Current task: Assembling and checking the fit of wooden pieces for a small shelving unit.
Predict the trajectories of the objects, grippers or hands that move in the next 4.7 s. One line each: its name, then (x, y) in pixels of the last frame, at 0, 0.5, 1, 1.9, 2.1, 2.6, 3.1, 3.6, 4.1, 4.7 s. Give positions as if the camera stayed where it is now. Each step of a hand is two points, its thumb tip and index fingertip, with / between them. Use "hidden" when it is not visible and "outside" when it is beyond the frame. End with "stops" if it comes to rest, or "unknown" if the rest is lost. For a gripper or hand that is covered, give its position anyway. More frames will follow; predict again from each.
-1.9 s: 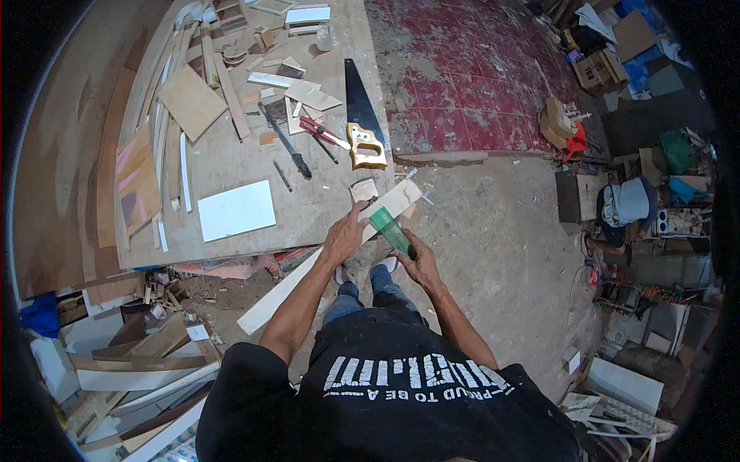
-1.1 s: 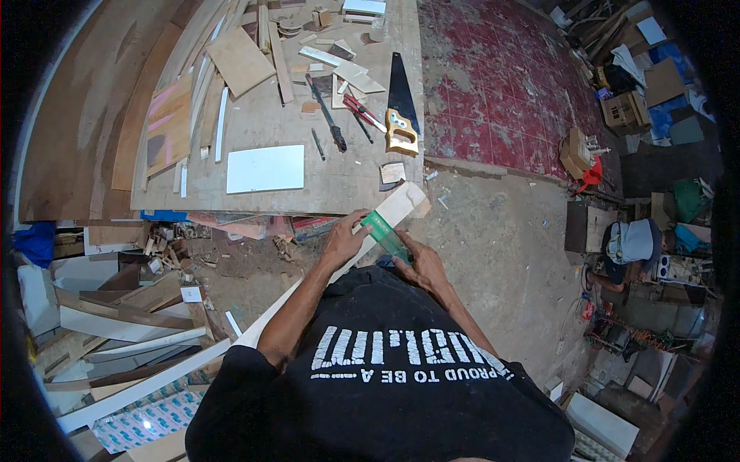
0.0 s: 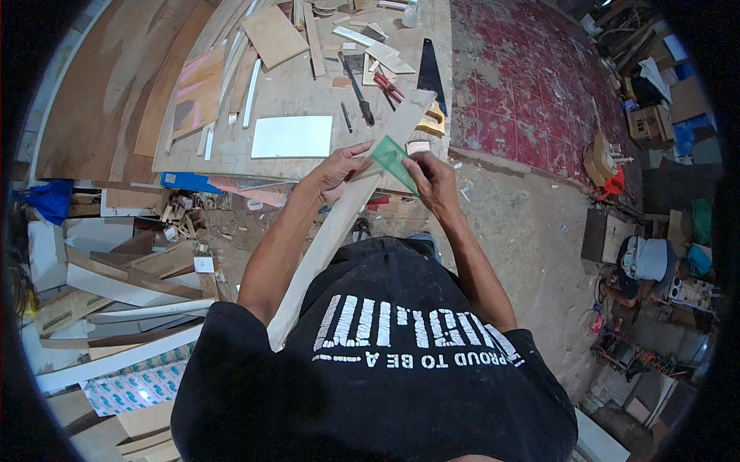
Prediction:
long pale wooden plank: (347, 210) (344, 205) (354, 200) (360, 201) (365, 193) (357, 224) (371, 221) (365, 220) (288, 201) (263, 191)
green transparent ruler: (399, 167) (387, 214) (376, 230) (399, 223) (405, 223) (414, 218) (422, 206) (429, 193) (383, 176) (385, 129)
left hand: (373, 162)/(382, 146) (369, 142)/(374, 130) (381, 140)/(377, 119) (376, 152)/(382, 135) (377, 152)/(387, 144) (363, 204)/(372, 210) (366, 215)/(374, 225) (362, 269)/(361, 272) (241, 220)/(243, 201) (264, 210)/(255, 185)
right hand: (407, 164)/(411, 162) (387, 210)/(389, 215) (374, 199)/(375, 206) (390, 201)/(385, 210) (396, 193)/(391, 165) (380, 211)/(377, 198) (385, 207)/(380, 197) (396, 192)/(398, 189) (367, 160)/(362, 158) (397, 96)/(383, 92)

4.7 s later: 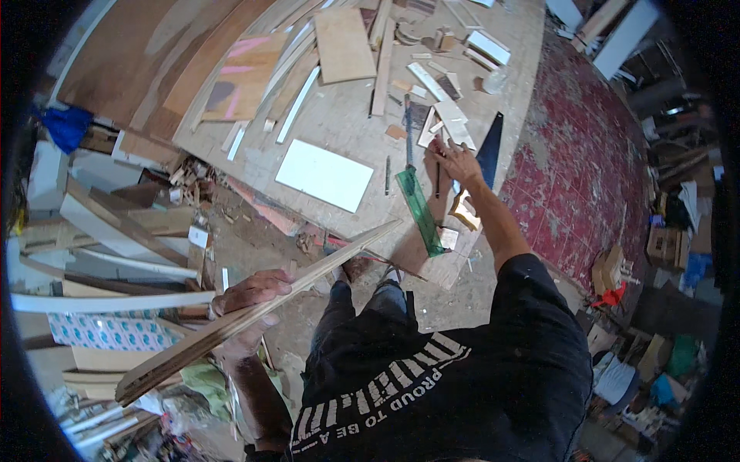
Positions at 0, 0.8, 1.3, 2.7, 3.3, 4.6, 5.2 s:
long pale wooden plank: (277, 300) (279, 297) (331, 331) (317, 260) (258, 270) (375, 291) (397, 299)
green transparent ruler: (420, 213) (420, 213) (420, 213) (420, 213) (412, 196) (470, 224) (476, 288)
red-handled cutter: (443, 144) (393, 257) (406, 272) (442, 145) stops
left hand: (275, 322)/(270, 291) (307, 297)/(303, 262) (385, 314)/(389, 297) (269, 263)/(288, 249) (228, 279)/(235, 262) (423, 251)/(428, 212) (431, 261)/(433, 232)
right hand: (446, 164)/(433, 153) (393, 272)/(405, 267) (409, 280)/(417, 277) (400, 266)/(395, 247) (415, 216)/(430, 201) (443, 245)/(460, 230) (464, 281)/(476, 270)

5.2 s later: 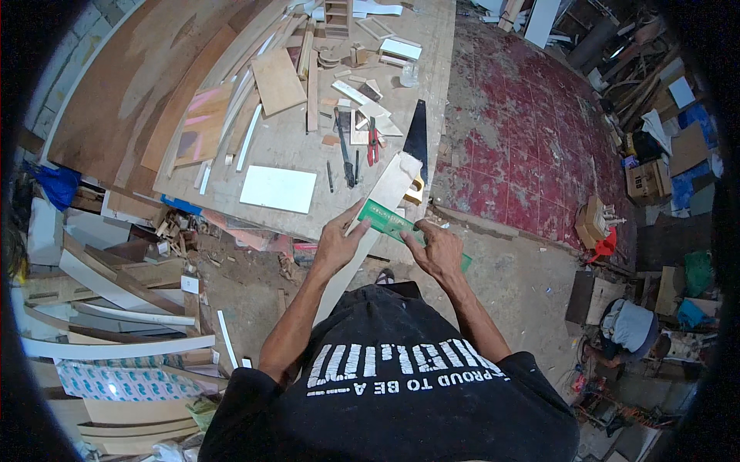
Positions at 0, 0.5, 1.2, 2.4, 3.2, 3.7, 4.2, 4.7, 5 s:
long pale wooden plank: (347, 266) (359, 266) (369, 263) (335, 269) (281, 273) (251, 267) (251, 251) (292, 232) (300, 232)
green transparent ruler: (412, 234) (426, 239) (438, 242) (402, 243) (313, 234) (264, 242) (268, 223) (324, 213) (342, 218)
dark pen: (330, 177) (330, 177) (330, 177) (330, 177) (333, 176) (335, 175) (345, 158) (321, 183) (334, 182)
left hand: (367, 224)/(364, 200) (370, 220)/(369, 204) (381, 220)/(378, 206) (357, 223)/(352, 212) (282, 233)/(279, 219) (242, 259)/(237, 245) (248, 231)/(245, 216) (295, 201)/(297, 182) (309, 199)/(310, 179)
right hand: (403, 235)/(418, 227) (412, 239)/(422, 233) (405, 243)/(413, 214) (374, 223)/(364, 206) (340, 187)/(335, 165) (331, 184)/(337, 184) (342, 170)/(341, 165) (340, 193)/(329, 177) (353, 199)/(345, 181)

